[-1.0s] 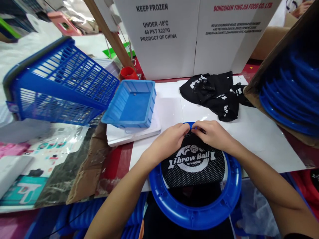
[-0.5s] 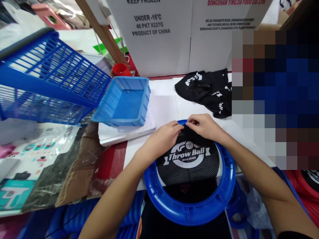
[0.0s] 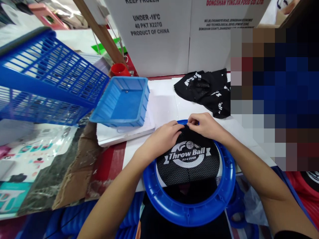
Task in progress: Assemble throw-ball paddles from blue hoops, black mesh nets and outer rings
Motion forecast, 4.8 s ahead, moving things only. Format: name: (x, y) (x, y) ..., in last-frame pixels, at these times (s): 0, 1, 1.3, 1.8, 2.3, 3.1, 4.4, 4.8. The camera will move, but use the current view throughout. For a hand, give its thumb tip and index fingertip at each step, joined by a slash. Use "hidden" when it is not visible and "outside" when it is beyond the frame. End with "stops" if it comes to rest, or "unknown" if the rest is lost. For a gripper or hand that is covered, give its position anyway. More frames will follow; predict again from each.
blue plastic hoop: (189, 173) (188, 171) (187, 161) (192, 159) (193, 162) (192, 158) (192, 160) (202, 180)
black Throw Ball mesh net: (188, 157) (187, 155) (186, 149) (191, 150) (195, 153) (193, 156) (191, 157) (197, 172)
left hand: (180, 131)/(185, 129) (179, 132)/(183, 130) (179, 127)/(183, 124) (192, 168)/(192, 169) (194, 181)/(199, 176) (193, 194)/(195, 196) (182, 167)/(178, 159) (181, 171)/(187, 157)
right hand: (189, 123)/(189, 126) (189, 123)/(188, 126) (186, 117)/(186, 119) (205, 179)/(199, 172) (202, 179)/(198, 178) (205, 190)/(198, 197) (204, 176)/(196, 174) (189, 150)/(186, 151)

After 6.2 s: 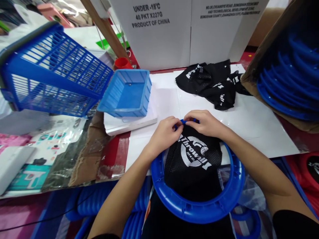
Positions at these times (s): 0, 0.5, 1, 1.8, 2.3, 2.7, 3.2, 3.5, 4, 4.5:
blue plastic hoop: (197, 171) (197, 171) (199, 154) (193, 164) (193, 167) (194, 166) (193, 165) (193, 165) (192, 165) (193, 151)
black Throw Ball mesh net: (193, 155) (193, 155) (196, 146) (191, 160) (191, 161) (192, 160) (191, 159) (191, 158) (191, 158) (192, 146)
left hand: (181, 126)/(182, 130) (181, 128)/(181, 129) (174, 128)/(175, 118) (191, 138)/(192, 129) (193, 132)/(191, 129) (191, 125)/(189, 124) (189, 119)/(189, 122) (188, 118)/(189, 122) (188, 118)/(188, 120) (182, 129)/(180, 121)
right hand: (187, 122)/(184, 124) (187, 123)/(184, 124) (209, 142)/(212, 143) (194, 132)/(194, 130) (194, 130)/(192, 130) (192, 123)/(190, 123) (192, 119)/(193, 121) (192, 118)/(193, 120) (193, 118)/(193, 120) (204, 113)/(196, 106)

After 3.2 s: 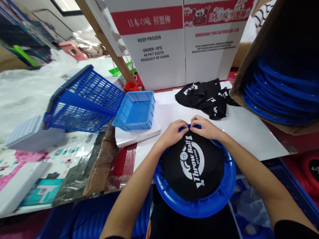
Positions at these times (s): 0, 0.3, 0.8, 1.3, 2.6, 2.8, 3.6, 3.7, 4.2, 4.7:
blue plastic hoop: (195, 171) (194, 171) (194, 171) (194, 158) (200, 165) stops
black Throw Ball mesh net: (192, 165) (192, 164) (192, 164) (193, 153) (198, 158) stops
left hand: (188, 128)/(189, 131) (188, 128)/(188, 131) (187, 128)/(188, 130) (182, 138)/(180, 131) (180, 130)/(178, 132) (180, 129)/(179, 132) stops
right hand: (191, 128)/(192, 130) (191, 127)/(192, 130) (191, 127)/(192, 129) (201, 122)/(194, 117) (201, 125)/(202, 128) stops

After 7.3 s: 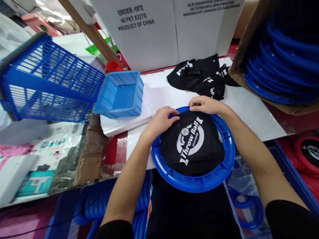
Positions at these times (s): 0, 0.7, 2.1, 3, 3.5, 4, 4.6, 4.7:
blue plastic hoop: (193, 149) (193, 150) (199, 126) (186, 145) stops
black Throw Ball mesh net: (191, 143) (191, 143) (199, 121) (188, 140) stops
left hand: (178, 118)/(180, 116) (181, 110)/(182, 112) (177, 113)/(173, 111) (168, 114)/(171, 116) (168, 112)/(170, 112) (167, 113)/(173, 113) stops
right hand: (189, 111)/(191, 111) (183, 111)/(182, 113) (213, 97)/(209, 99) (186, 118)/(181, 114) (186, 108)/(186, 109) stops

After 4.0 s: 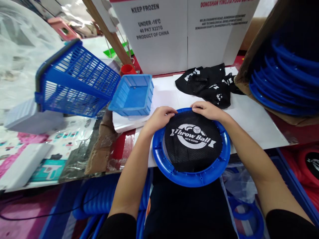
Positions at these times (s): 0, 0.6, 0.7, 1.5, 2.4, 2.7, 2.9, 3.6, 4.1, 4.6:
left hand: (174, 114)/(179, 115) (173, 114)/(179, 112) (173, 114)/(179, 113) (173, 115)/(178, 112) (181, 113)/(184, 115) (181, 115)/(184, 116) (180, 115)/(184, 117) (178, 115)/(181, 112) stops
right hand: (192, 110)/(192, 113) (193, 110)/(193, 113) (193, 110)/(193, 113) (192, 111)/(191, 113) (186, 112)/(184, 115) stops

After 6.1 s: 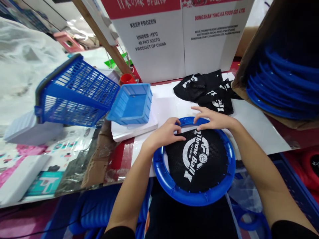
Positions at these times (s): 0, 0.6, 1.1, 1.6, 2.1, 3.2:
blue plastic hoop: (194, 161) (194, 158) (191, 155) (192, 155) (196, 156) (196, 154)
black Throw Ball mesh net: (196, 159) (196, 154) (194, 152) (195, 150) (198, 151) (198, 150)
left hand: (186, 138)/(179, 136) (179, 131)/(177, 131) (178, 125)/(176, 127) (175, 127)/(174, 129) (174, 126)/(176, 123) (172, 126)/(176, 125)
right hand: (197, 131)/(193, 125) (199, 126)/(203, 125) (200, 121)/(202, 121) (201, 119)/(203, 120) stops

